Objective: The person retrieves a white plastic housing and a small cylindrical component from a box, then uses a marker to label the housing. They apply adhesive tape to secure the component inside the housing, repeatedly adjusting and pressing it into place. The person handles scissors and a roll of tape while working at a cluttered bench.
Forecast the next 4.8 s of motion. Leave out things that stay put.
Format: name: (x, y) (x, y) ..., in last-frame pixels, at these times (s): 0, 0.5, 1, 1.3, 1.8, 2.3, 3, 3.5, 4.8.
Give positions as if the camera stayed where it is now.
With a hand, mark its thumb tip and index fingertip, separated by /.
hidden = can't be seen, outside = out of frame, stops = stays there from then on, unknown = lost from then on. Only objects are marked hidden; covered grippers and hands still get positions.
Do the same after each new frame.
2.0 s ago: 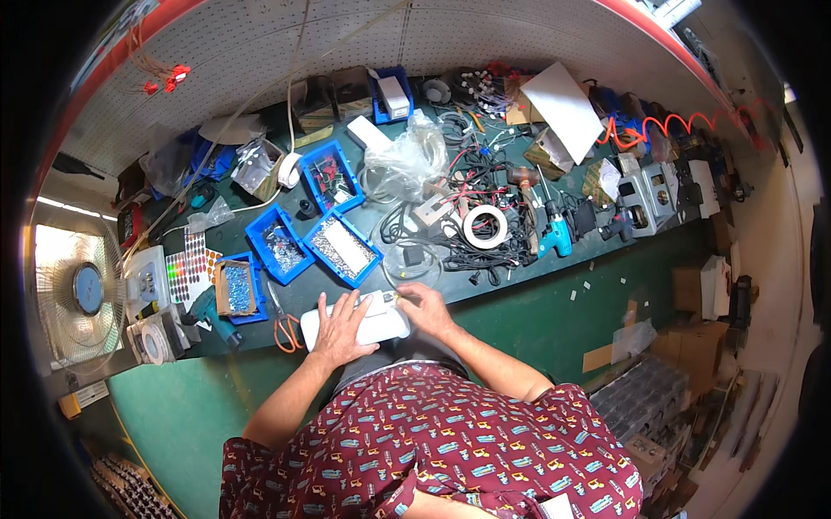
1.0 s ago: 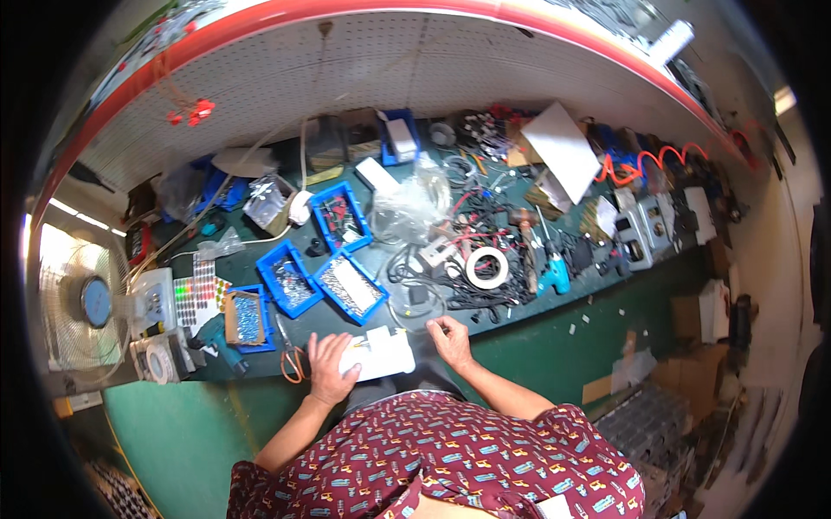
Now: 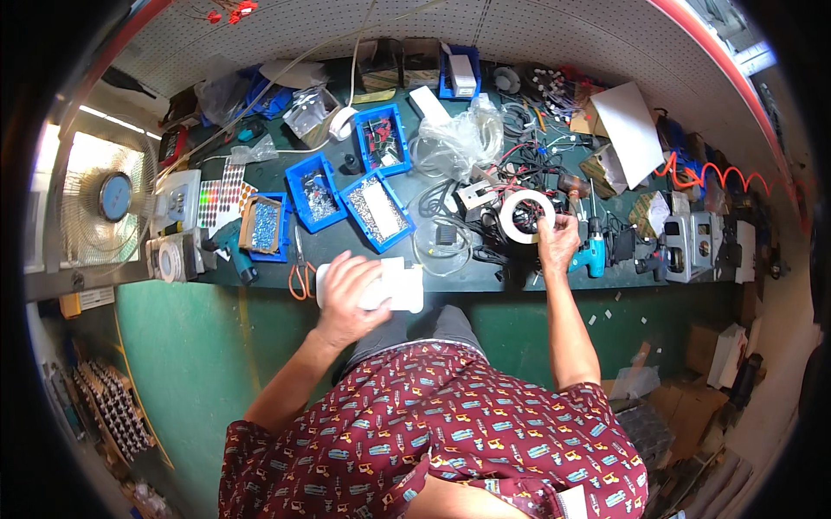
roll of clear tape: (527, 217) (391, 285) (378, 338) (385, 336) (385, 334) (386, 336) (388, 343) (389, 339) (382, 348)
left hand: (389, 301)/(383, 269) (404, 309)/(391, 292) (370, 335)/(383, 348) (378, 336)/(394, 344) (382, 336)/(396, 344) (385, 341)/(396, 349) (390, 349)/(397, 356) (390, 345)/(398, 353) (382, 355)/(388, 365)
right hand: (541, 220)/(553, 220) (409, 261)/(407, 263) (390, 231)/(392, 235) (393, 234)/(396, 239) (396, 251)/(399, 240) (402, 268)/(402, 239) (400, 263)/(404, 260) (407, 276)/(403, 240) (405, 284)/(401, 261)

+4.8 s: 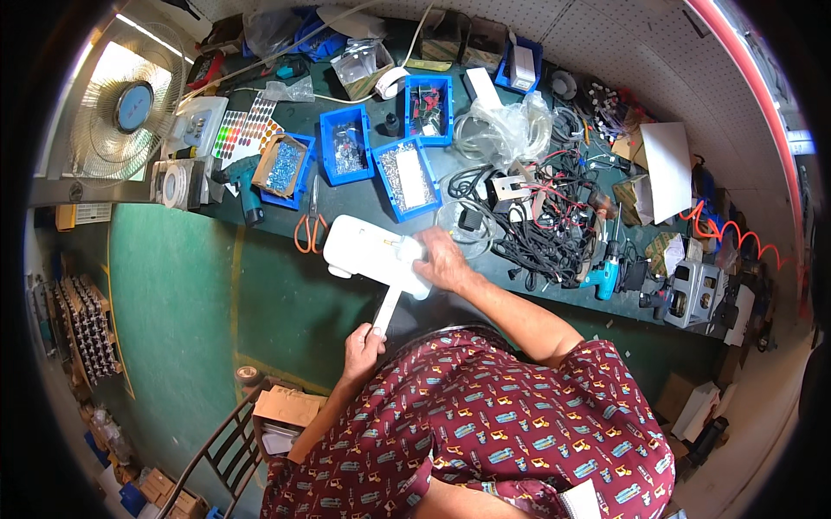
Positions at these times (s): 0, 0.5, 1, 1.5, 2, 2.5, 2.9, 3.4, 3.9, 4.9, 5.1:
roll of clear tape: (382, 322) (379, 315) (380, 292) (382, 315) (384, 308) (390, 305) (393, 310) (387, 301) stops
left hand: (378, 329)/(382, 340) (373, 318)/(382, 327) (370, 295)/(387, 292) (380, 321)/(380, 324) (386, 305)/(390, 293) (393, 298)/(396, 308) (395, 291)/(401, 300) (390, 291)/(395, 299) (388, 292)/(393, 300) (386, 298)/(392, 303) (386, 299)/(392, 302)
right hand: (418, 260)/(418, 236) (416, 263)/(416, 241) (416, 294)/(418, 238) (414, 296)/(417, 240) (414, 271)/(417, 241) (418, 258)/(417, 238) (419, 257)/(420, 236) (420, 256)/(421, 236) (426, 265)/(425, 246) (423, 277)/(426, 267) (422, 276)/(425, 267)

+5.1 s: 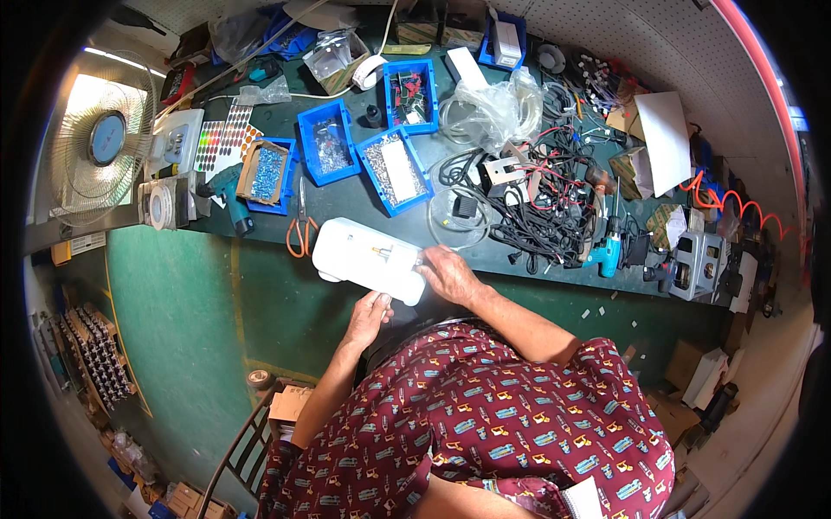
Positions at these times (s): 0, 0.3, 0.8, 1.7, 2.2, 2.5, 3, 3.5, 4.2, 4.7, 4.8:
white plastic housing: (370, 261) (370, 264) (370, 261) (372, 260) (368, 259) (362, 254) (358, 258) (367, 249) (366, 294) (368, 315) (370, 313)
roll of clear tape: (383, 302) (382, 309) (385, 304) (378, 317) (378, 316) (370, 313) (367, 315) (385, 311) (395, 261) (406, 217) (404, 202)
small cylindrical component with yellow tip: (393, 254) (393, 261) (394, 253) (396, 253) (390, 250) (382, 244) (375, 248) (391, 238) (399, 281) (395, 321) (397, 317)
left hand: (386, 296)/(393, 298) (386, 302)/(391, 302) (389, 296)/(394, 294) (392, 292)/(396, 293) (389, 290)/(392, 296) (381, 287)/(386, 292) (379, 291)/(384, 292) (388, 297)/(393, 292) (364, 278)/(397, 261) (383, 187)/(407, 189) (383, 165)/(403, 172)
right hand: (420, 270)/(423, 260) (420, 277)/(422, 267) (421, 268)/(424, 258) (414, 280)/(431, 249) (423, 266)/(425, 247) (419, 257)/(417, 242) (408, 253)/(400, 245) (431, 242)/(415, 233) (449, 267)/(414, 241) (452, 296)/(414, 254) (451, 295)/(416, 255)

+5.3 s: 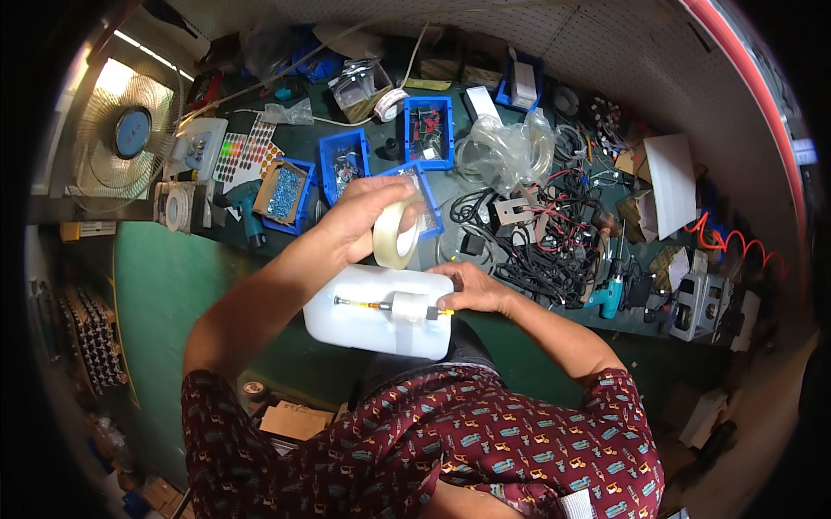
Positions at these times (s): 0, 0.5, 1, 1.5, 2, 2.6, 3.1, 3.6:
white plastic housing: (378, 311) (399, 292) (383, 279) (387, 275) stops
roll of clear tape: (396, 234) (386, 283) (387, 320) (401, 313) (401, 311) (405, 342) (407, 319) (414, 322)
small cylindrical component with yellow tip: (397, 308) (409, 292) (403, 275) (408, 264) (417, 268) stops
left hand: (409, 185)/(411, 183) (401, 251)/(400, 239) (400, 308)/(396, 286) (408, 306)/(401, 283) (405, 299)/(403, 279) (411, 322)/(415, 309) (401, 314)/(403, 296) (322, 262)/(307, 248)
right hand: (441, 308)/(426, 281) (427, 288)/(423, 272) (431, 277)/(429, 267) (445, 263)/(441, 262) (423, 306)/(427, 286) (430, 310)/(430, 292) (410, 314)/(420, 302) (415, 315)/(427, 301)

